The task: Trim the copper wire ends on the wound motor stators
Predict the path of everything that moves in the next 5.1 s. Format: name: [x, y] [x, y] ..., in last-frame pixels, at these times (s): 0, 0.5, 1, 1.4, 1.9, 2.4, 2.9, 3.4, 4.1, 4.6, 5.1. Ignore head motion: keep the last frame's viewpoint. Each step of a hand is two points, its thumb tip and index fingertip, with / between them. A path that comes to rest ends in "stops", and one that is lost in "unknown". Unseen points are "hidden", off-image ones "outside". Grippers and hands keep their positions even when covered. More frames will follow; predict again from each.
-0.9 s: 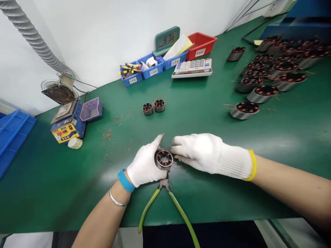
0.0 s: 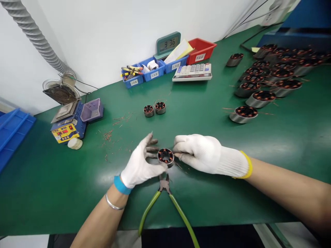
copper-wound motor stator: [165, 158] [172, 165] [166, 157] [169, 167] [163, 160] [158, 159] [167, 147] [160, 137] [169, 161] [166, 159] [167, 160]
left hand: [165, 165]/[154, 135] [177, 192]/[173, 181] [176, 181]/[170, 162] [165, 165]/[170, 167] [170, 172]/[166, 160] [161, 167]/[160, 155] [166, 161]/[157, 157] [164, 152]/[150, 126] [176, 168]/[172, 139] [175, 165]/[164, 134] [176, 165]/[164, 135]
right hand: [176, 153]/[175, 157] [183, 160]/[189, 164] unknown

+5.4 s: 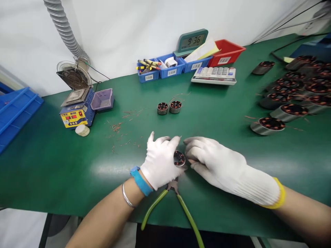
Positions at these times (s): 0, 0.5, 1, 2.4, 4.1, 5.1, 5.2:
copper-wound motor stator: [179, 159] [175, 159] [174, 159] [176, 161] [171, 165] [180, 166] [176, 158]
left hand: [186, 164]/[180, 138] [181, 165]/[181, 154] [182, 167]/[179, 156] [186, 168]/[179, 160] [175, 175]/[173, 165] [183, 145]/[186, 168] [192, 162]/[183, 158]
right hand: [192, 159]/[189, 161] [193, 158]/[193, 162] [203, 167]/[201, 172] [185, 164]/[194, 168] [185, 164]/[179, 161] [187, 159]/[196, 169] [185, 156]/[196, 165]

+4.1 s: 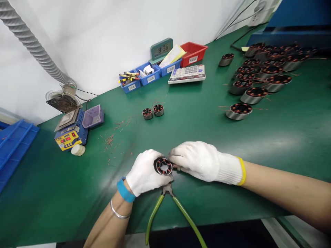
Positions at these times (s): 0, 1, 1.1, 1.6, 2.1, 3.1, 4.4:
copper-wound motor stator: [163, 167] [165, 167] [160, 160] [164, 155] [164, 169] [160, 160] [153, 157]
left hand: [168, 176]/[165, 166] [161, 148]/[172, 167] [171, 162]/[168, 159] [165, 170]/[151, 150] [171, 176]/[162, 155] [157, 167]/[165, 150] [157, 163]/[154, 138]
right hand: [175, 163]/[170, 161] [169, 160]/[180, 166] [167, 157]/[180, 162] [169, 149]/[182, 158] [170, 156]/[178, 164] [194, 152]/[191, 156] [180, 135]/[180, 141]

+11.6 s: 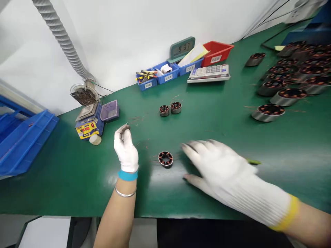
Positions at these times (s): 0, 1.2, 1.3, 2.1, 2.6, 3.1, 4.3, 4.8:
green-handled cutting pliers: [243, 165] [243, 165] [243, 165] [243, 165] [222, 170] [252, 154] stops
copper-wound motor stator: [176, 107] [176, 107] [176, 107] [175, 119] [177, 159] [176, 157] [180, 161] [181, 161]
left hand: [126, 129]/[128, 127] [148, 131]/[144, 129] [148, 131]/[144, 129] [163, 138]/[151, 124] [184, 178]/[168, 130] [185, 168]/[168, 129] [179, 169]/[177, 133] [176, 170]/[179, 133]

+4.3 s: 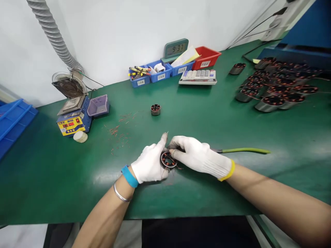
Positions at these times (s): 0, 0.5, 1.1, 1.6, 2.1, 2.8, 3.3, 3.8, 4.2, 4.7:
copper-wound motor stator: [168, 160] [169, 160] [172, 164] [172, 167] [173, 168] [173, 168] [173, 168] [174, 169] [176, 167] [175, 177]
left hand: [166, 168]/[167, 132] [164, 169]/[168, 133] [175, 172]/[169, 137] [176, 174]/[176, 162] [178, 175]/[176, 166] [179, 176]/[178, 166] [181, 176]/[177, 167] [174, 173]/[175, 167] [178, 166]/[177, 169] [177, 170]/[177, 160]
right hand: [172, 149]/[171, 152] [172, 149]/[172, 149] [177, 150]/[173, 151] [200, 164]/[196, 169] [191, 159]/[187, 158] [189, 176]/[189, 180] [186, 170]/[188, 172] [181, 160]/[187, 167] [185, 167]/[191, 173] [190, 180]/[181, 169]

